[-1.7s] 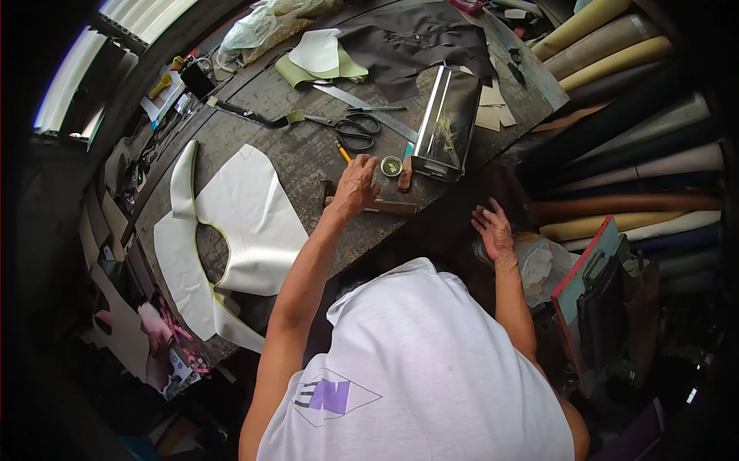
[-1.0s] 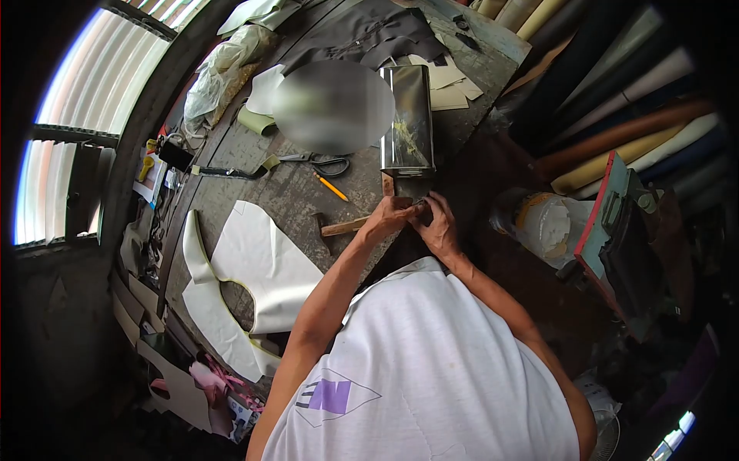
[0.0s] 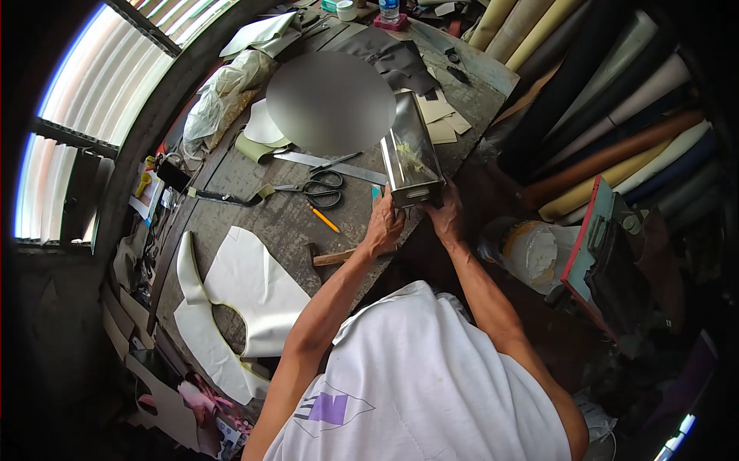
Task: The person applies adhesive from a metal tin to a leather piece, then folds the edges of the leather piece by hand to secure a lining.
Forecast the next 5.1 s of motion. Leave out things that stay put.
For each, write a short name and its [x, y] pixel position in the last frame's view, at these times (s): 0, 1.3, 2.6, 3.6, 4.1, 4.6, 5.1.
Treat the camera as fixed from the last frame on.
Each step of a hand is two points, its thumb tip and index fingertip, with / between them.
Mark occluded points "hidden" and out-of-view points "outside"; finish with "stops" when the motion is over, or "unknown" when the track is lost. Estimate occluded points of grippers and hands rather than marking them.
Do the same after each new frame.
shiny rectangular metal tin: [410, 150] [443, 111] [438, 121] stops
black zipper strip with green end tabs: [227, 198] [227, 198] [227, 198] [227, 198] [223, 219] [288, 277] [278, 290]
left hand: [399, 213]/[390, 183] [446, 182]/[446, 159] [326, 351]/[320, 337] [290, 400]/[283, 386] [257, 321]/[260, 310] [278, 272]/[281, 268] [265, 290]/[267, 286]
right hand: [419, 204]/[439, 177] [457, 167]/[467, 152] [400, 229]/[399, 216] [291, 261]/[282, 247] [237, 233]/[240, 224] [320, 297]/[315, 283] [277, 294]/[272, 285]

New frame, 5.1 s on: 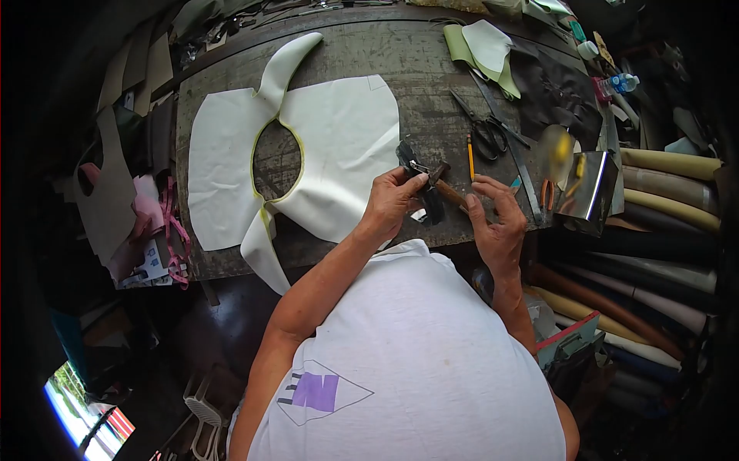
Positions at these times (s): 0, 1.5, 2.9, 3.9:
black zipper strip with green end tabs: [423, 184] [407, 239] [316, 267] [320, 261]
left hand: [425, 176]/[428, 174] [407, 247]/[417, 236] [313, 284]/[320, 284] [315, 279]/[326, 266]
right hand: [471, 203]/[472, 191] [472, 261]/[470, 268] [429, 226]/[448, 212] [357, 274]/[352, 254]

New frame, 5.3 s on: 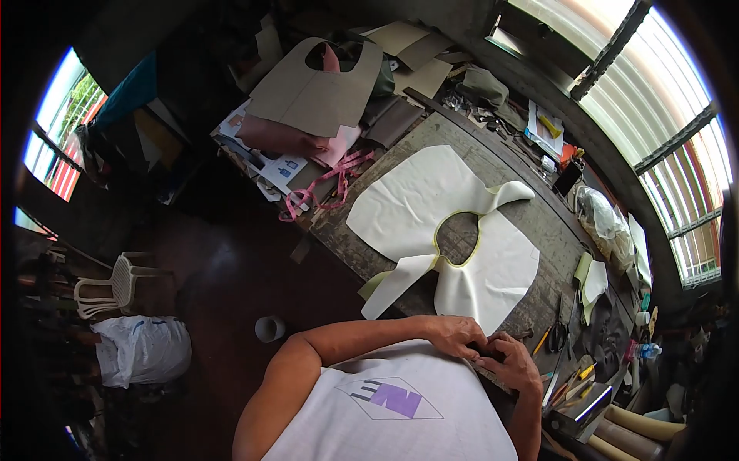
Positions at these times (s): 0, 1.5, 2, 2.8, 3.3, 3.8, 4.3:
black zipper strip with green end tabs: [483, 350] [487, 337] [495, 343] [482, 344] [486, 344] [490, 343] [482, 347]
left hand: [475, 359]/[479, 353] [452, 297]/[452, 289] [462, 310]/[458, 302] [440, 321]/[433, 320] [450, 322]/[446, 324] [454, 333]/[456, 326] [446, 328]/[450, 325]
right hand: [478, 366]/[487, 352] [522, 381]/[524, 376] [532, 371]/[527, 372] [533, 376]/[529, 380] [521, 377]/[530, 371] [523, 370]/[532, 360] [517, 373]/[522, 369]

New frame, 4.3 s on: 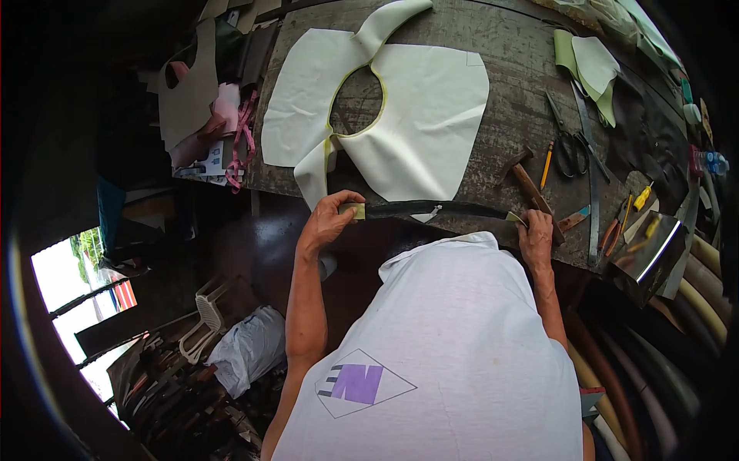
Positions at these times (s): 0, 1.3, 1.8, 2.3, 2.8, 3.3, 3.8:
left hand: [355, 211]/[363, 204] [361, 203]/[370, 194] [326, 194]/[334, 186] [280, 154]/[259, 159] [274, 167]/[258, 161] [407, 31]/[387, 21] [366, 16]/[375, 13]
right hand: [521, 224]/[525, 217] [529, 225]/[526, 225] [535, 240]/[545, 231] [460, 158]/[476, 143] [475, 77]/[498, 63] [469, 68]/[483, 67] [484, 75]/[488, 77]

